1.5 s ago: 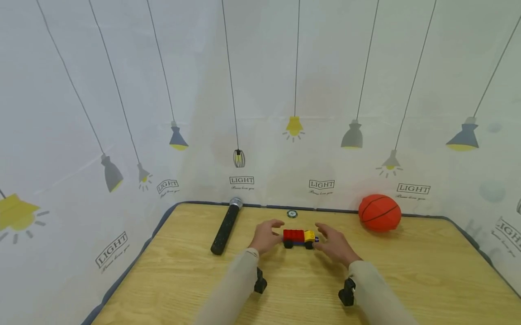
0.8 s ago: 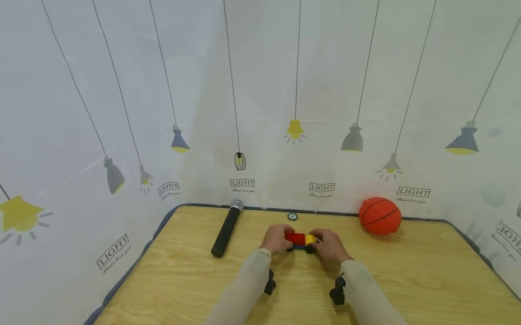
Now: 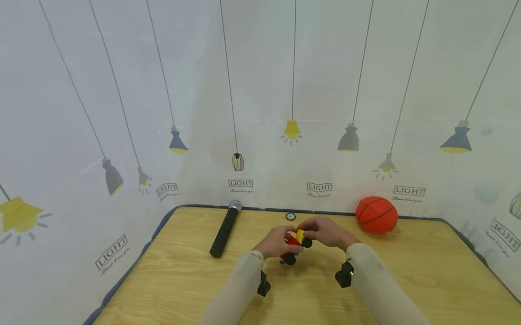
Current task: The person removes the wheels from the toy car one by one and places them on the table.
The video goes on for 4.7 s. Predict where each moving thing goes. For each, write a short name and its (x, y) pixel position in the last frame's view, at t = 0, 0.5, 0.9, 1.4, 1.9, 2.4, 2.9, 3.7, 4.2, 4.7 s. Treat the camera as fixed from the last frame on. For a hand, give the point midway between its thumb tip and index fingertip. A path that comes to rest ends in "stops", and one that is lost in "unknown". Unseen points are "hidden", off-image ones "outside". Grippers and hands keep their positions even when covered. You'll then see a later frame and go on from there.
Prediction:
black toy wheel: (307, 242) (301, 231) (299, 232) (301, 234) (302, 236) (303, 235) (303, 237) (308, 235) (323, 242) (329, 249)
right hand: (298, 229) (300, 226) (298, 233) (297, 235) (299, 238) (299, 237) (301, 239) (307, 236) (322, 245) (328, 248)

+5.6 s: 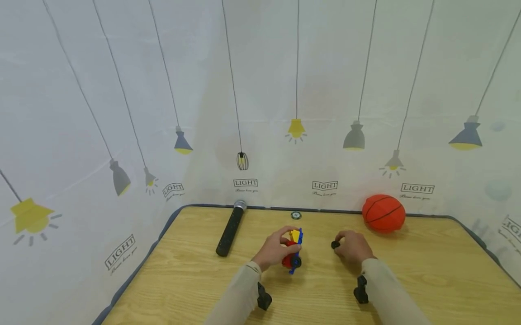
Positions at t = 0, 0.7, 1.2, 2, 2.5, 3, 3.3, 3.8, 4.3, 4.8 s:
red, yellow and blue toy car: (293, 251) (292, 245) (296, 241) (295, 238) stops
black toy wheel: (296, 262) (298, 255) (302, 248) stops
left hand: (299, 233) (293, 228) (294, 223) (292, 220) (292, 221) (291, 221) (293, 221) (294, 223) (292, 223) (290, 222)
right hand: (333, 243) (327, 238) (305, 238) (298, 239) (299, 240) (299, 242) (300, 243) stops

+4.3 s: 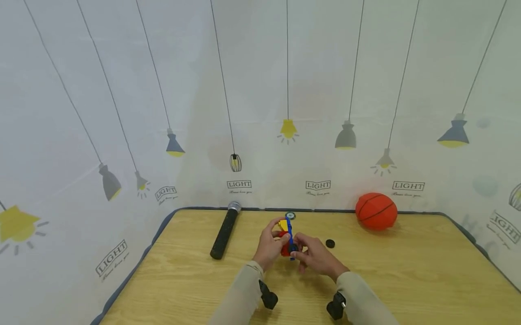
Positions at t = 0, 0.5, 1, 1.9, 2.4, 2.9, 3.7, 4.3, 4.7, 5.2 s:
black toy wheel: (295, 248) (297, 248) (316, 246) (342, 246) stops
right hand: (290, 246) (291, 246) (309, 244) (340, 240) (341, 240) (340, 238) (341, 239) (340, 234) (325, 230) (299, 233)

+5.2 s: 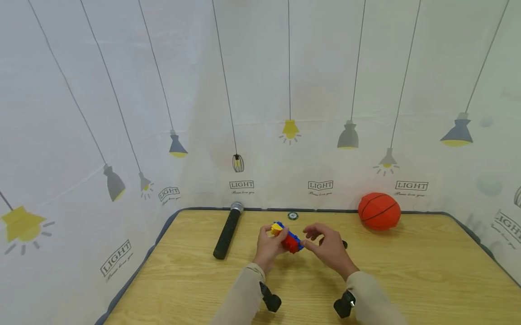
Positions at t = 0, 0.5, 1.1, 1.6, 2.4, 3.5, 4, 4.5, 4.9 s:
red, yellow and blue toy car: (287, 238) (289, 237) (296, 234) (301, 234) (301, 238) (302, 242) stops
left hand: (280, 222) (279, 222) (293, 227) (305, 229) (303, 220) (301, 222) stops
right hand: (301, 233) (295, 235) (303, 228) (304, 225) (305, 221) (301, 226) (302, 228) stops

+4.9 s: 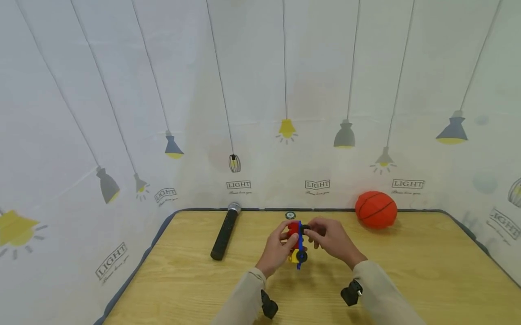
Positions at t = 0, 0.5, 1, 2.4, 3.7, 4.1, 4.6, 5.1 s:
black toy wheel: (305, 227) (307, 228) (316, 229) (353, 244) hidden (350, 243) stops
right hand: (303, 229) (307, 228) (318, 226) (354, 240) (319, 231) (299, 242) (295, 246) (296, 249)

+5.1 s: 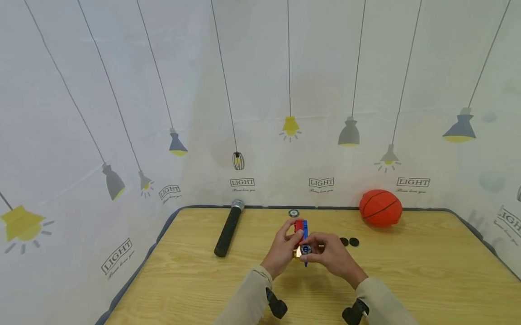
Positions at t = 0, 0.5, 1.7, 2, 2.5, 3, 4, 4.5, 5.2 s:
red, yellow and blue toy car: (302, 241) (304, 240) (304, 243) (298, 238) (296, 237) (293, 239) stops
black toy wheel: (305, 249) (303, 248) (302, 245) (301, 244) (301, 245) (315, 241) (358, 238) (365, 239) (364, 242)
left hand: (301, 220) (301, 219) (300, 222) (292, 217) (292, 215) (289, 216) (280, 214) (290, 221) (290, 221)
right hand: (299, 247) (297, 247) (298, 243) (295, 239) (297, 239) (310, 237) (351, 234) (357, 236) (357, 240)

